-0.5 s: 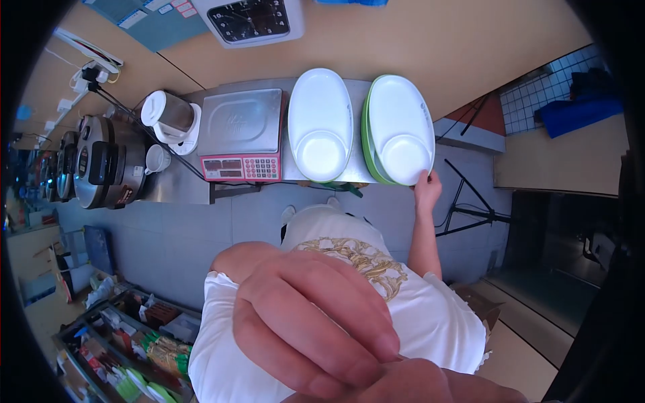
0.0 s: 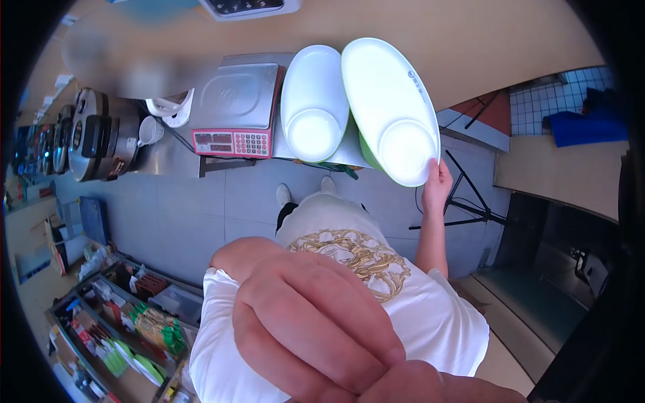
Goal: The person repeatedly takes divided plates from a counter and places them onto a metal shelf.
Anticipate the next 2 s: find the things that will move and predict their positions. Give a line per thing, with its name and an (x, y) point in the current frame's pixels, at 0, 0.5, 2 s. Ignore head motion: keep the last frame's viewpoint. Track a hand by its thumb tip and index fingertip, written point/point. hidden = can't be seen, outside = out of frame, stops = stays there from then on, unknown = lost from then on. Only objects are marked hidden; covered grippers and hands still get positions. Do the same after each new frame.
white oval divided plate with green rim: (391, 111) (303, 138) (141, 272)
left hand: (344, 385)/(325, 384) (197, 228)/(192, 243) (164, 311)/(169, 306)
right hand: (434, 160)/(430, 154) (377, 155)/(373, 146) (138, 244)/(140, 245)

